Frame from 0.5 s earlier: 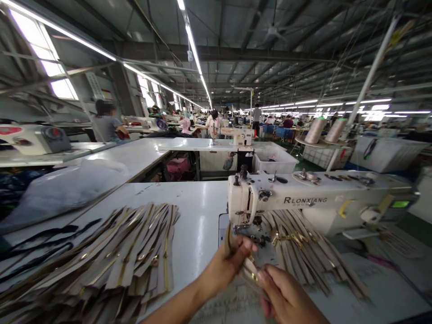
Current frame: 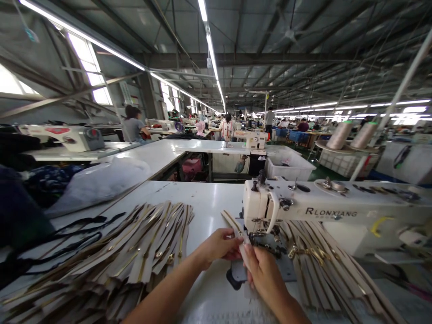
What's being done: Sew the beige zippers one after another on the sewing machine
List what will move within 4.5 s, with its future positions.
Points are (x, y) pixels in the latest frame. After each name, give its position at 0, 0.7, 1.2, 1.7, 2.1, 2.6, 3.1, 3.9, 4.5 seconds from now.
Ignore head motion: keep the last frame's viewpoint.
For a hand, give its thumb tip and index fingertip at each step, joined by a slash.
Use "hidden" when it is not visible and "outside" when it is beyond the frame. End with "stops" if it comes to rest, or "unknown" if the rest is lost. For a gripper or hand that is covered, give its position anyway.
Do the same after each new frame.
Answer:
beige zipper with gold teeth: (244, 241) (233, 252) (246, 254) (247, 257) (248, 255) (249, 247) stops
left hand: (249, 237)/(244, 244) (226, 219)/(227, 226) (244, 246)/(247, 248) (245, 247)/(249, 249) (246, 248)/(249, 248) (247, 239)/(250, 242) stops
right hand: (247, 244)/(243, 265) (240, 268)/(242, 286) (258, 264)/(255, 265) (261, 266)/(253, 262) (264, 270)/(257, 268) (263, 261)/(254, 254) (263, 264)/(254, 252) (263, 263)/(255, 257) (263, 264)/(255, 256)

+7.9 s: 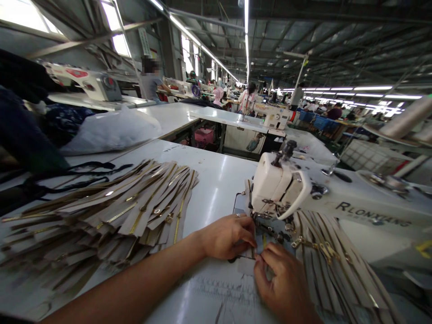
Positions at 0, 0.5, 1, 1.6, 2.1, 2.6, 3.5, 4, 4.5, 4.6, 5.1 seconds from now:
beige zipper with gold teeth: (254, 221) (252, 217) (252, 210) (250, 205) (245, 208) (233, 236) (256, 265) (258, 275) stops
left hand: (250, 248)/(259, 251) (250, 241)/(253, 239) (251, 234)/(253, 225) (249, 235)/(252, 221) (236, 236)/(243, 233) (235, 255)/(249, 256) (256, 235)/(247, 235) (250, 236)/(254, 242) (253, 239)/(256, 243) (254, 239)/(256, 243) (252, 235)/(254, 243)
right hand: (262, 259)/(263, 271) (260, 251)/(254, 250) (258, 250)/(255, 239) (269, 272)/(261, 277) (272, 269)/(263, 276) (280, 266)/(269, 268) (262, 246)/(258, 249) (261, 245)/(254, 241) (261, 244)/(253, 240) (260, 244)/(254, 240) (261, 246)/(253, 244)

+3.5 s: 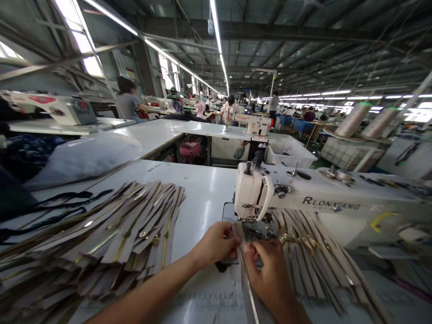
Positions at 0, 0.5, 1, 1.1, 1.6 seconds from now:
beige zipper with gold teeth: (246, 270) (249, 280) stops
left hand: (244, 240)/(236, 242) (239, 243)/(243, 248) stops

